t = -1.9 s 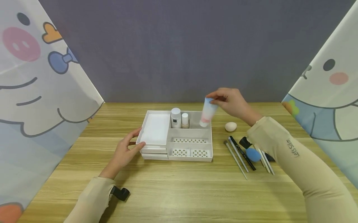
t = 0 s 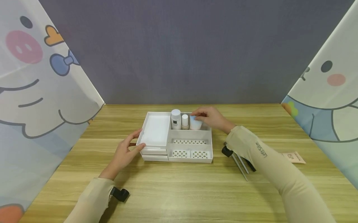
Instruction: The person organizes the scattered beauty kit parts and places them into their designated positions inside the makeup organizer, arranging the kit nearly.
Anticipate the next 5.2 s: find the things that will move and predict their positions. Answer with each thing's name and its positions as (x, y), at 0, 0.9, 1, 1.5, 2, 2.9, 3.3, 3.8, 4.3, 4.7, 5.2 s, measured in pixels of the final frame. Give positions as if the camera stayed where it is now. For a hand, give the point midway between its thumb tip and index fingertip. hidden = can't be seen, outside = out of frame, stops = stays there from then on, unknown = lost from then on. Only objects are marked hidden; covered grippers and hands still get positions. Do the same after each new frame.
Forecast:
beige BB cream tube with black cap: (290, 158) (290, 158) (290, 158) (290, 158) (290, 158) (290, 158) (290, 158) (290, 158) (290, 158) (282, 156) (281, 155)
right hand: (193, 118) (196, 113) (198, 111) (211, 109) (232, 111) (267, 117) (279, 128) (290, 141) (296, 151) (298, 157) (300, 158)

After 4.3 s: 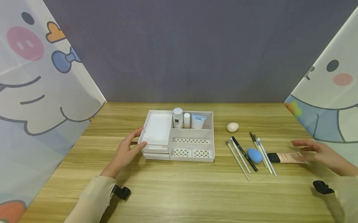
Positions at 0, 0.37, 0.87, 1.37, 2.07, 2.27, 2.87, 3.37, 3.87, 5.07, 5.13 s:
beige BB cream tube with black cap: (287, 157) (287, 158) (286, 157) (283, 154) (282, 150) (281, 148) (278, 144) (273, 138) (267, 134) (253, 121) (252, 121)
right hand: (299, 151) (301, 157) (302, 158) (302, 159) (302, 151) (302, 147) (298, 138) (294, 132) (288, 126) (271, 113) (270, 113)

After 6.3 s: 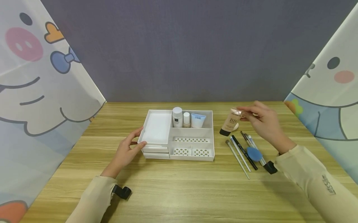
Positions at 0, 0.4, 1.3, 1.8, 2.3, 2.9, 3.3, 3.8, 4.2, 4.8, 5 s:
beige BB cream tube with black cap: (230, 122) (225, 120) (216, 111) (213, 112) (210, 115) (208, 121) stops
right hand: (243, 112) (236, 109) (227, 101) (223, 102) (218, 105) (212, 113) (211, 117) (212, 117) (212, 117) (218, 115) (222, 115)

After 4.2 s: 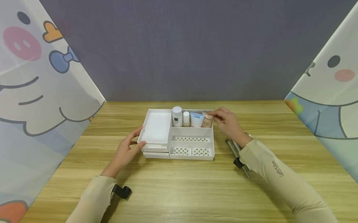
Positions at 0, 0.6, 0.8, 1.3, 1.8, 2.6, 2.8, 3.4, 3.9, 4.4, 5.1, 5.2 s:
black makeup pen: (237, 143) (237, 143) (237, 143) (237, 143) (237, 143) (237, 143) (237, 143) (242, 151) (242, 151) (238, 144) (236, 140) (236, 139)
right hand: (212, 116) (218, 115) (221, 114) (230, 114) (236, 122) (236, 136) (236, 138) (235, 139) (235, 139) (236, 133) (234, 127) (234, 126)

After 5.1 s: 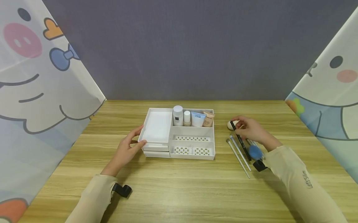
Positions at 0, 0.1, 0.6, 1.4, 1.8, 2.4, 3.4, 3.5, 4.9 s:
black makeup pen: (241, 141) (240, 140) (237, 136) (228, 131) (220, 129) (207, 127) (194, 131) (194, 132) (182, 139)
right hand: (235, 127) (235, 126) (231, 122) (221, 118) (211, 117) (196, 118) (183, 126) (183, 127) (181, 139)

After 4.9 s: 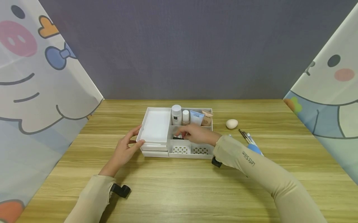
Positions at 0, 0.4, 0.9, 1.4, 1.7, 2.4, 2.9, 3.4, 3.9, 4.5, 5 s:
right hand: (180, 139) (182, 138) (183, 137) (192, 131) (203, 127) (226, 116) (233, 114) (233, 116) (234, 122) stops

